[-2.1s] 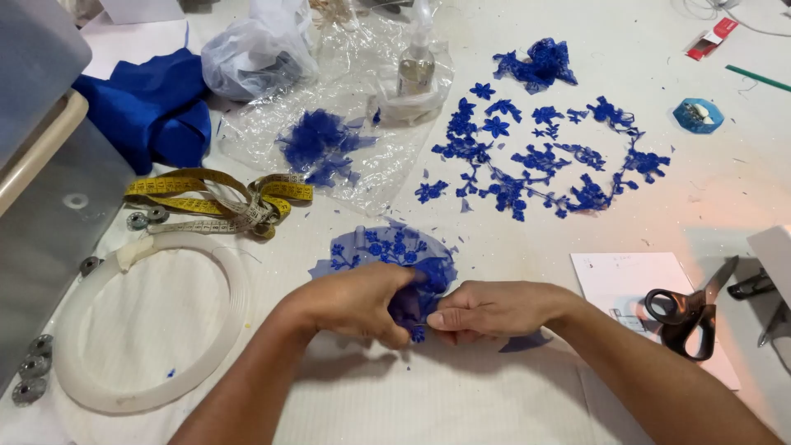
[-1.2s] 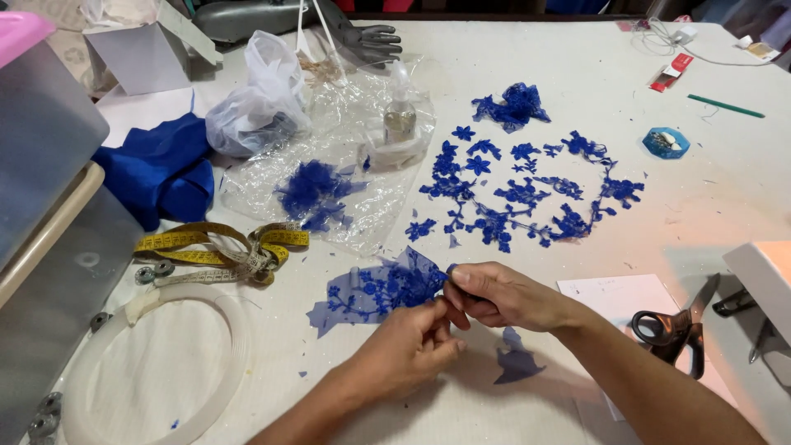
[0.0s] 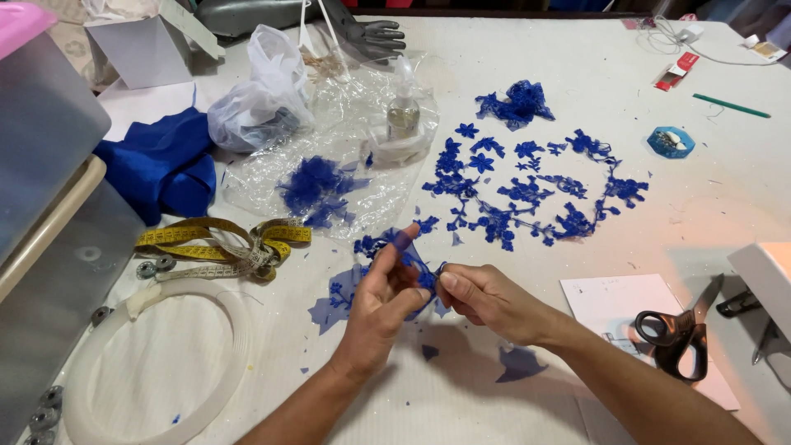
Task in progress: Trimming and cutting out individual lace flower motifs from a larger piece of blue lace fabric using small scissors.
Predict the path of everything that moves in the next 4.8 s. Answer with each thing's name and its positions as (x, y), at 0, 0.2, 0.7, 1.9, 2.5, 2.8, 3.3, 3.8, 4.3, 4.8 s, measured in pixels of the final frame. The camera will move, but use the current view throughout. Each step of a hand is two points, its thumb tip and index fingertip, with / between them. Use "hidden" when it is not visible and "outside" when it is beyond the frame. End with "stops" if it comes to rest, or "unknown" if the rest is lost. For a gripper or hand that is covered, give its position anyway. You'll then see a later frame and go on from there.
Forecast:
blue floral lace piece on sheer tulle: (388, 274) (398, 271) stops
small dark-handled thread snips: (440, 273) (439, 275) (440, 282) (439, 291) (440, 287) (441, 280) stops
left hand: (422, 289)/(416, 226) (423, 280)/(413, 226) (421, 294)/(416, 231) (422, 307)/(424, 235) (428, 303)/(421, 234) (430, 295)/(417, 228) stops
right hand: (444, 277)/(448, 310) (443, 279)/(446, 312) (450, 278)/(449, 318) (449, 286)/(454, 325) (447, 284)/(451, 324) (449, 278)/(447, 320) stops

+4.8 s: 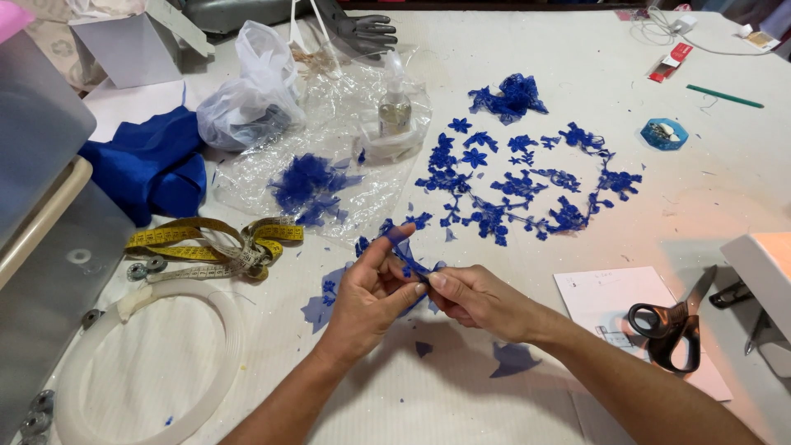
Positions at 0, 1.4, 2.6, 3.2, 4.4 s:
blue floral lace piece on sheer tulle: (395, 268) (390, 277) (419, 266) (416, 276) (405, 286)
small dark-handled thread snips: (431, 276) (468, 281) (490, 232) (473, 257) (459, 265)
left hand: (423, 287)/(408, 226) (434, 297)/(431, 257) (436, 301)/(427, 301) (427, 278)/(433, 265) (447, 303)/(437, 290)
right hand: (436, 271)/(441, 313) (437, 263)/(443, 275) (452, 250)/(463, 237) (444, 268)/(440, 262) (431, 269)/(413, 256)

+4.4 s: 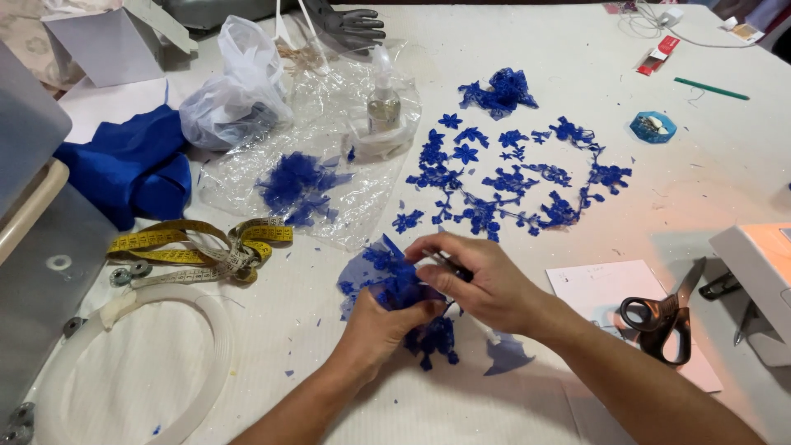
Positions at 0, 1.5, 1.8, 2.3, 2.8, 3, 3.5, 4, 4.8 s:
blue floral lace piece on sheer tulle: (398, 287) (388, 273) stops
small dark-handled thread snips: (452, 265) (423, 272) stops
left hand: (441, 302)/(430, 290) (404, 269)/(401, 265) (403, 269)/(401, 264) (403, 269)/(401, 262) (406, 270)/(402, 264) stops
right hand: (424, 269)/(406, 256) (422, 285)/(440, 295) (423, 283)/(440, 295) (422, 283)/(443, 297) (422, 282)/(444, 299) (421, 281)/(444, 299) (421, 280)/(441, 299) stops

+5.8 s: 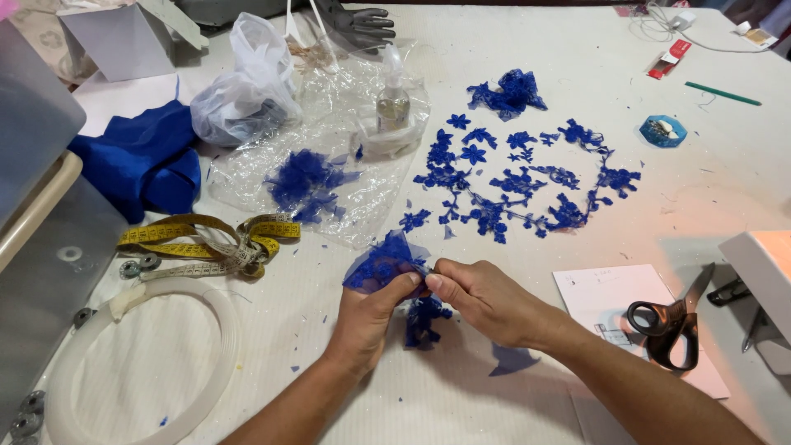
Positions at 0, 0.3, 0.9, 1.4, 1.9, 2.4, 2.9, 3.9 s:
left hand: (419, 274)/(415, 267) (419, 276)/(417, 263) (408, 267)/(401, 244) stops

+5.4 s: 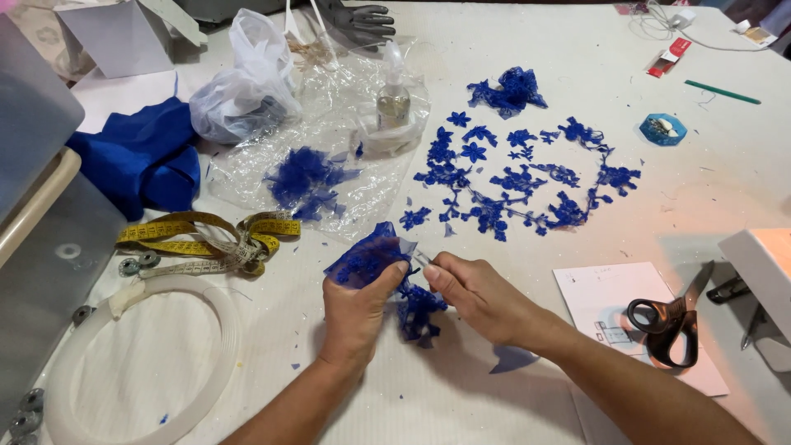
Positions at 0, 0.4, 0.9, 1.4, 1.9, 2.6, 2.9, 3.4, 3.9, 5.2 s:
small dark-handled thread snips: (425, 261) (423, 268) (421, 266) (420, 275) (419, 270) (420, 267) (420, 265) (420, 266) (421, 265) (445, 259)
right hand: (428, 270)/(446, 294) (419, 277)/(437, 301) (422, 274)/(436, 299) (424, 277)/(435, 307) (427, 266)/(426, 305) (427, 263)/(431, 302) (426, 262)/(435, 303) (427, 263)/(435, 301) (426, 262)/(435, 302) (454, 256)/(454, 288)

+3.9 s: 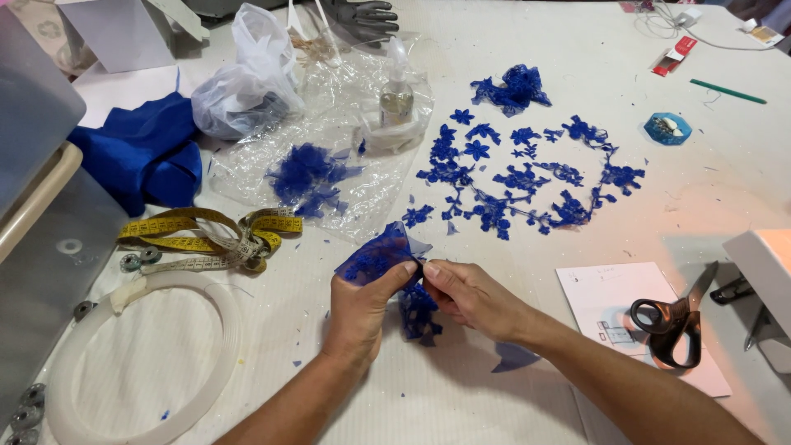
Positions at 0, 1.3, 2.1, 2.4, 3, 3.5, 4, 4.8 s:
small dark-handled thread snips: (423, 263) (447, 257) (430, 272) stops
left hand: (418, 266)/(399, 241) (417, 271)/(402, 234) (419, 270)/(406, 243) (420, 270)/(404, 252) (421, 270)/(405, 259) (418, 274)/(401, 265) (417, 275)/(400, 264) (413, 266)/(399, 244)
right hand: (428, 260)/(437, 300) (456, 255)/(456, 286) (437, 269)/(446, 304) (433, 273)/(448, 305) (433, 271)/(448, 305) (431, 271)/(447, 306) (431, 269)/(445, 307) (432, 264)/(434, 303)

